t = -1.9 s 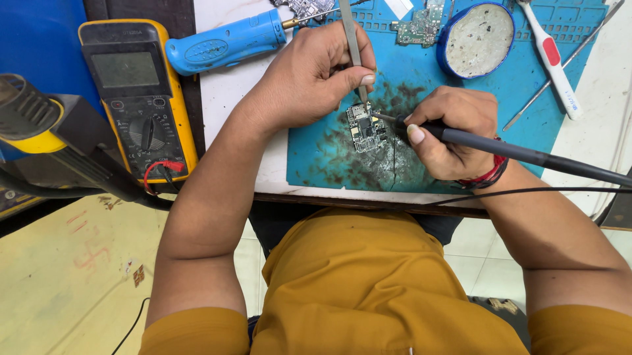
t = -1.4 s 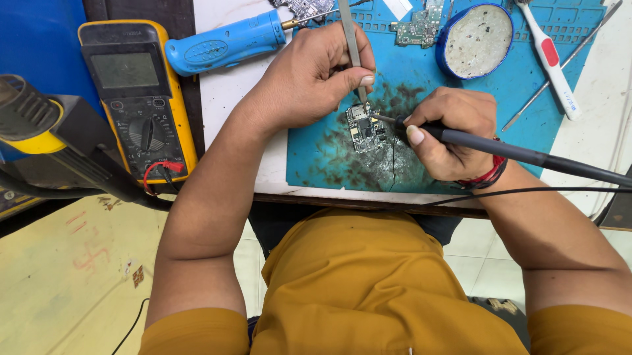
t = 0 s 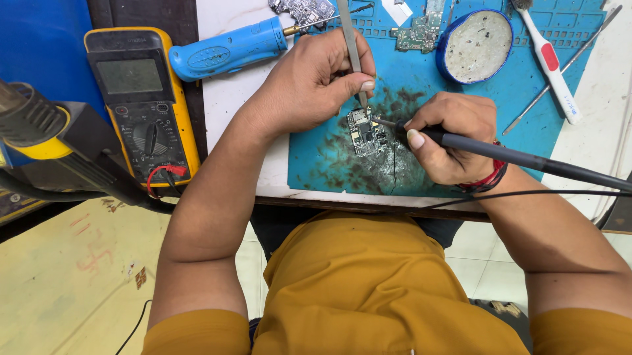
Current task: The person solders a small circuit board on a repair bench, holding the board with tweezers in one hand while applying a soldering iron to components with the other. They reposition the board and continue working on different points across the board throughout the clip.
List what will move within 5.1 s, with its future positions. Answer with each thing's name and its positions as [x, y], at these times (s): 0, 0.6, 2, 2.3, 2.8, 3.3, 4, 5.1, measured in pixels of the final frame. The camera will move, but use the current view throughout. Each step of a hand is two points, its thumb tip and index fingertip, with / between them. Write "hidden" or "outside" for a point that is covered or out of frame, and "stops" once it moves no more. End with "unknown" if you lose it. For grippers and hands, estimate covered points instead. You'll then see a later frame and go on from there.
metal tweezers: [353, 50] [352, 51] [353, 50] [352, 51] [351, 49] [272, 125] [324, 108] [325, 119]
grey and black soldering iron: [492, 151] [491, 152] [492, 151] [492, 151] [502, 144] [396, 140] [481, 134] [489, 160]
small circuit board with black chip: [366, 131] [366, 131] [366, 131] [366, 131] [366, 131] [361, 123] [369, 115] [371, 119]
left hand: [369, 79]/[367, 71] [369, 80]/[366, 72] [369, 82]/[365, 71] [370, 80]/[368, 71] [367, 78]/[363, 70] [300, 118]/[289, 111] [357, 107]/[353, 104] [359, 114]/[352, 111]
right hand: [411, 129]/[417, 126] [411, 131]/[417, 128] [411, 129]/[415, 125] [411, 127]/[416, 126] [423, 110]/[427, 107] [377, 140]/[359, 102] [424, 112]/[434, 96] [418, 130]/[426, 129]

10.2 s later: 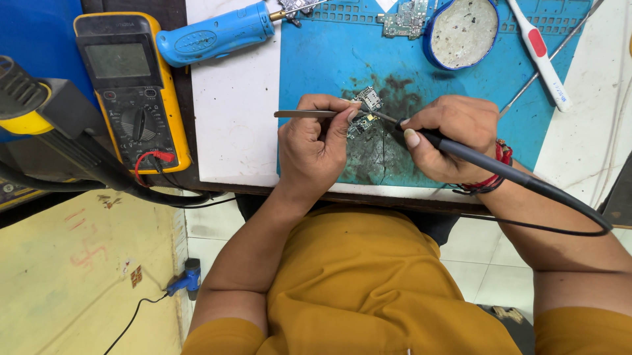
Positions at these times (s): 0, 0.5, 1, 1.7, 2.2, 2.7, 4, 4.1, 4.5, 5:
grey and black soldering iron: [478, 159] [478, 157] [478, 155] [479, 156] [480, 155] [481, 155] [490, 156] [489, 157] [483, 156] [482, 155]
right hand: [409, 128]/[413, 127] [411, 128]/[413, 127] [411, 127]/[413, 126] [413, 126]/[418, 125] [413, 126]/[418, 125] [415, 125]/[420, 124] [422, 127]/[426, 125] [419, 128]/[423, 127] stops

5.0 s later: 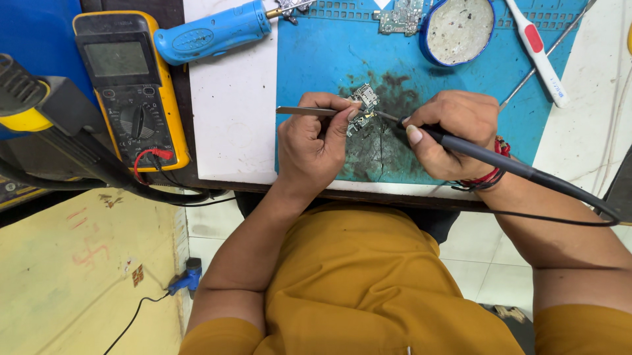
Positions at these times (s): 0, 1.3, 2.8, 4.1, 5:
metal tweezers: [318, 111] [301, 109] [312, 111] [309, 121] [308, 120]
grey and black soldering iron: [480, 152] [430, 156] [392, 146] [457, 182] [454, 183]
left hand: [353, 109]/[346, 106] [331, 106]/[325, 101] [341, 105]/[336, 102] [341, 117]/[332, 109] [341, 116]/[332, 111]
right hand: [412, 127]/[416, 125] [401, 123]/[401, 100] [379, 117]/[374, 87] [395, 137]/[399, 137] [393, 136]/[397, 137]

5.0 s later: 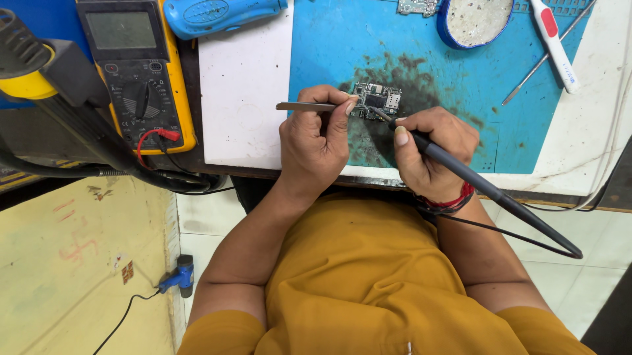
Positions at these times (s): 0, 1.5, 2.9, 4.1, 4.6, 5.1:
metal tweezers: [316, 106] [318, 107] [320, 108] [319, 107] [306, 135] [300, 119]
grey and black soldering iron: [462, 171] [460, 171] [459, 173] [462, 173] [398, 136] [437, 161]
left hand: [349, 102]/[341, 97] [349, 102]/[343, 95] [349, 102]/[343, 97] [350, 101]/[344, 96] [336, 123]/[327, 116] [338, 116]/[330, 106]
right hand: [401, 124]/[405, 125] [399, 125]/[404, 126] [399, 126]/[404, 127] [401, 125]/[405, 126] [380, 122]/[386, 84] [412, 115]/[428, 95]

